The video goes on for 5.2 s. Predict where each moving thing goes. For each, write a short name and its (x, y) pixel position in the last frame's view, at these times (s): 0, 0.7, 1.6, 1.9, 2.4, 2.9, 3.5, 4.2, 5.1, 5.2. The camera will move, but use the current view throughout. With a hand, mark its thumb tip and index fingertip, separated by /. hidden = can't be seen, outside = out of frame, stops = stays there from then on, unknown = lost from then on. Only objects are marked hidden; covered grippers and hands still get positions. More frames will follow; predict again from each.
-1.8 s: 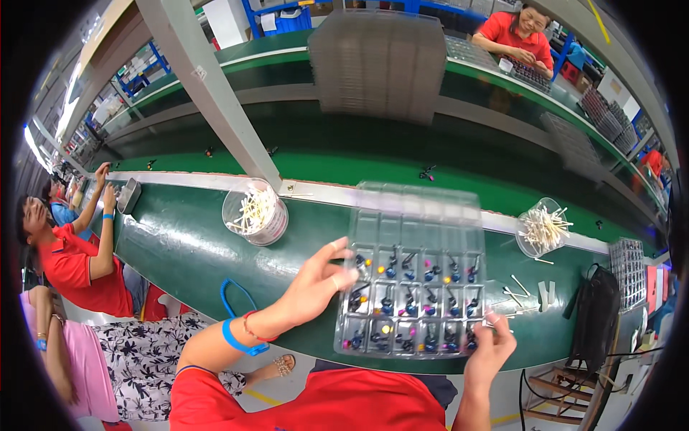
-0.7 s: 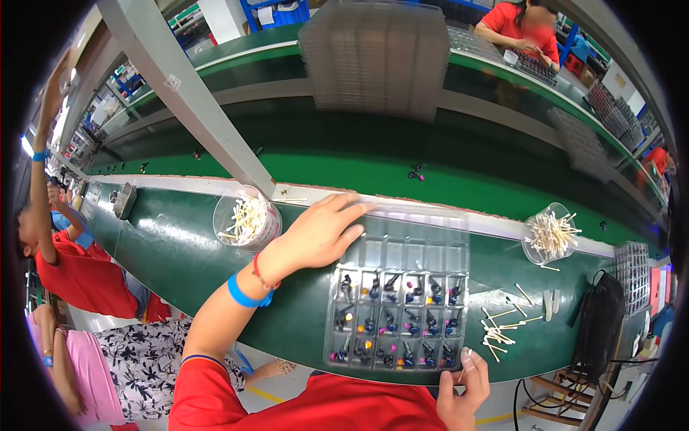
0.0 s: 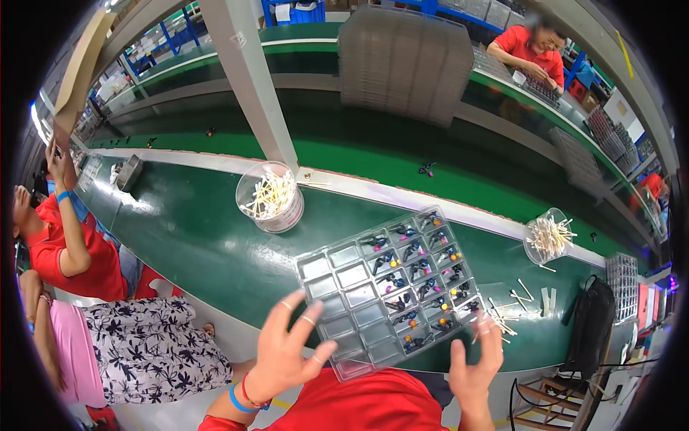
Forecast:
clear plastic tray of earbuds: (390, 291) (428, 292) (434, 286) stops
dark blue earbud pair: (427, 169) hidden (455, 281) (452, 287) (449, 293) (451, 287) (451, 285) stops
cotton swab: hidden hidden (490, 273) (474, 279) (488, 273) (481, 290) (466, 288) (454, 287) stops
left hand: (331, 342)/(318, 308) (422, 161)/(411, 148) (446, 285)/(455, 279) (443, 292)/(451, 291) (441, 297)/(448, 299) (442, 291)/(450, 291) (439, 289)/(449, 285) (439, 289)/(451, 281) stops
right hand: (460, 342)/(481, 315) (474, 320)/(482, 301) (482, 280)/(486, 269) (468, 280)/(473, 273) (496, 267)/(500, 248) (480, 299)/(496, 278) (465, 295)/(466, 279) (461, 296)/(457, 281) (450, 292)/(456, 278) (450, 292)/(456, 278)

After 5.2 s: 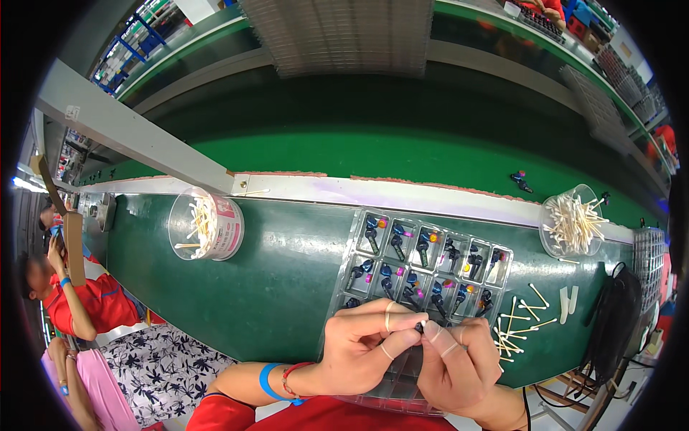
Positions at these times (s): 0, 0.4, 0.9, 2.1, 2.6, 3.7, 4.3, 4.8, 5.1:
dark blue earbud pair: (419, 329) (418, 327) (418, 326) (416, 322) (417, 325) (409, 333) (413, 345) (414, 351) (421, 350)
cotton swab: (427, 326) (427, 326) (424, 328) (422, 319) (423, 320) (418, 324) (591, 217) hidden hidden
cotton swab: hidden hidden hidden hidden hidden hidden hidden (537, 292) (553, 280)
left hand: (412, 332)/(425, 313) (413, 330)/(425, 312) (407, 328)/(421, 316) (409, 325)/(423, 306) (407, 325)/(424, 310) (403, 326)/(418, 321) (407, 340)/(423, 336) (408, 345)/(423, 341) (414, 346)/(431, 339)
right hand: (426, 332)/(429, 325) (426, 333)/(431, 326) (422, 333)/(428, 324) (424, 327)/(429, 317) (432, 326)/(430, 319) (432, 326)/(424, 323) (595, 227)/(604, 216) (541, 294)/(545, 288) (549, 285)/(550, 286)

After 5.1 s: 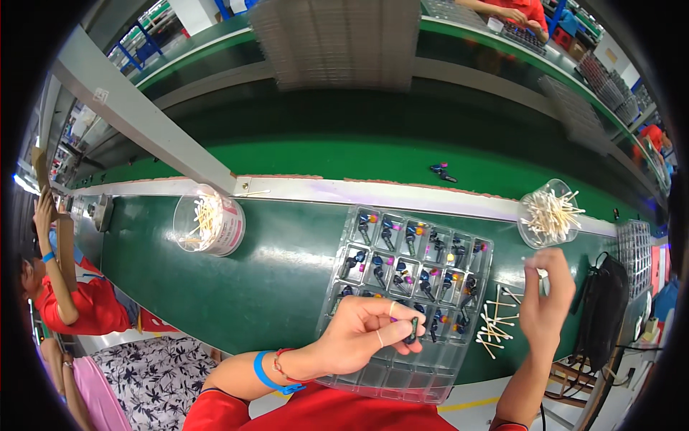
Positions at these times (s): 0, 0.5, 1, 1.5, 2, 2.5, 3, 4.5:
cotton swab: (532, 262) (430, 327) (424, 321) (419, 323) (417, 320) (415, 318) hidden (412, 314)
left hand: (406, 326)/(421, 319) (400, 324)/(417, 315) (399, 323)/(414, 313) (399, 324)/(415, 318) (400, 323)/(417, 313) (402, 323)/(418, 314) (400, 321)/(414, 308) (398, 319)/(412, 309)
right hand: (529, 267)/(529, 267) (434, 329)/(428, 322) (422, 333)/(426, 324) (416, 344)/(422, 326) (421, 333)/(422, 316) (413, 331)/(420, 317) (409, 322)/(419, 308) (418, 319)/(418, 310)

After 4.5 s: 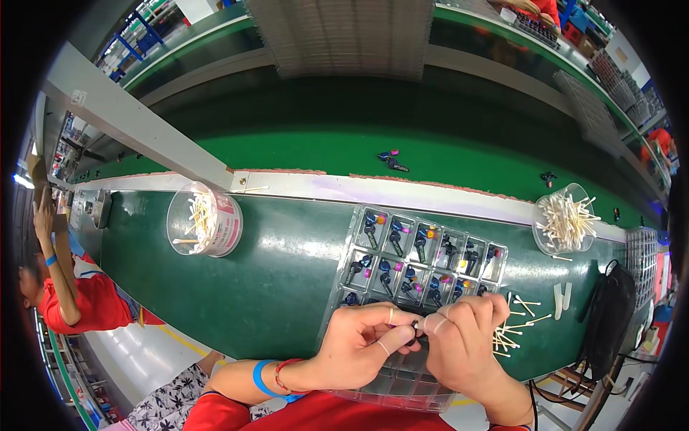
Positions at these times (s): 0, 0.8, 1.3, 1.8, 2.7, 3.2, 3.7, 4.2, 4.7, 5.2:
dark blue earbud pair: (415, 333) (420, 339) (420, 341) (418, 339) (417, 338) (419, 342) (422, 353) (430, 369) (427, 360) (426, 358)
cotton swab: (421, 325) (454, 335) (432, 334) (428, 333) (423, 331) (424, 334) (468, 323) (457, 339) (431, 344) (431, 337)
left hand: (406, 331)/(422, 321) (409, 335)/(425, 324) (411, 338)/(427, 326) (409, 333)/(425, 323) (408, 335)/(424, 322) (408, 336)/(424, 323) (410, 334)/(429, 327) (412, 343)/(428, 337) (409, 342)/(430, 331) (409, 342)/(428, 329)
right hand: (427, 331)/(428, 323) (444, 344)/(459, 351) (443, 350)/(444, 360) (441, 336)/(453, 371) (431, 329)/(450, 361) (439, 334)/(451, 369) (464, 321)/(480, 352) (454, 334)/(479, 364) (434, 345)/(459, 377) (442, 336)/(458, 369)

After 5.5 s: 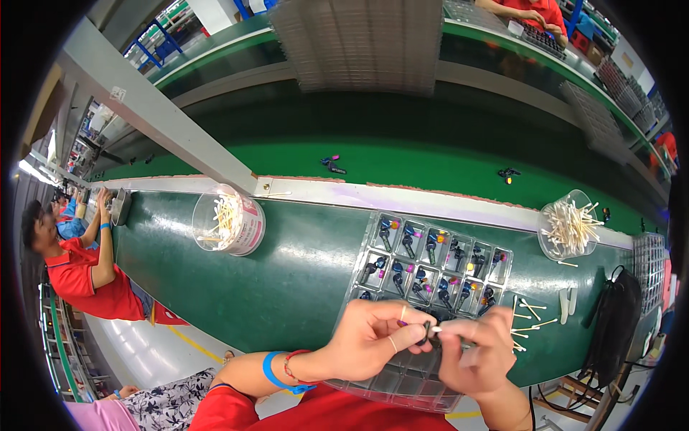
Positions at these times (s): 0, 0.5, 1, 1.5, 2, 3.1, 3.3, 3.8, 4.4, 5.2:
dark blue earbud pair: (425, 333) (371, 270) (316, 204) (274, 152) stops
dark blue earbud pair: (333, 164) (333, 164) (377, 250) (429, 357) (422, 375) (428, 351) (431, 347) (426, 332) (426, 332) (422, 323)
cotton swab: (441, 330) (495, 292) (490, 297) (496, 295) (602, 215) hidden hidden hidden hidden hidden
cotton swab: hidden hidden hidden hidden hidden (536, 299) (560, 320) (435, 347) (434, 344) (430, 330)
left hand: (417, 329)/(432, 322) (311, 148)/(320, 139) (320, 167)/(321, 163) (423, 355)/(441, 326) (421, 364)/(440, 355) (420, 347)/(442, 337) (423, 346)/(444, 337) (419, 351)/(440, 337) (420, 352)/(440, 338) (417, 340)/(433, 331)
right hand: (451, 326)/(470, 355) (490, 292)/(506, 317) (485, 294)/(503, 319) (493, 293)/(509, 318) (606, 217)/(609, 241) (546, 297)/(554, 298) (543, 315)/(552, 328) (441, 352)/(450, 374) (443, 352)/(453, 382) (438, 334)/(454, 370)

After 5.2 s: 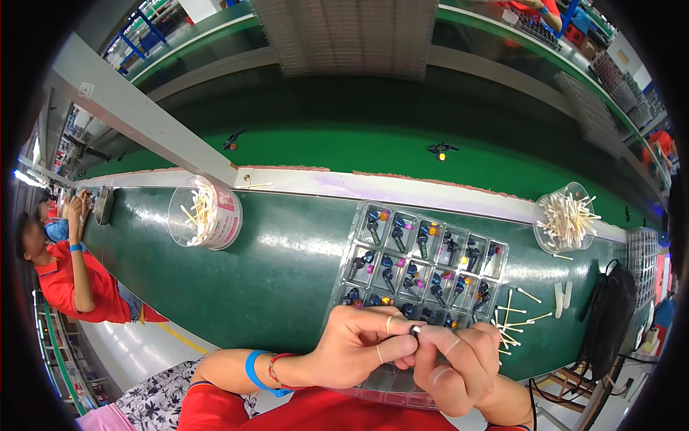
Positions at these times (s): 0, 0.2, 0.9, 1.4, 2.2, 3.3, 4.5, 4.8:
dark blue earbud pair: (413, 334) (415, 335) (415, 335) (418, 336) (420, 341) (339, 224) (279, 153) (279, 153)
dark blue earbud pair: (442, 150) (442, 150) (442, 150) (442, 150) (442, 150) (442, 150) (433, 319) (425, 337)
cotton swab: (421, 331) (422, 332) (420, 336) (422, 334) (431, 337) (491, 289) (473, 301) (459, 316)
left hand: (407, 341)/(424, 331) (407, 343)/(425, 329) (409, 343)/(429, 330) (412, 344)/(431, 333) (412, 346)/(431, 333) (362, 216)/(364, 203) (419, 307)/(432, 299) (415, 325)/(434, 316)
right hand: (430, 335)/(448, 373) (431, 334)/(444, 366) (431, 335)/(444, 368) (435, 338)/(448, 369) (433, 334)/(458, 365) (492, 289)/(507, 308) (471, 297)/(491, 288) (453, 309)/(460, 310)

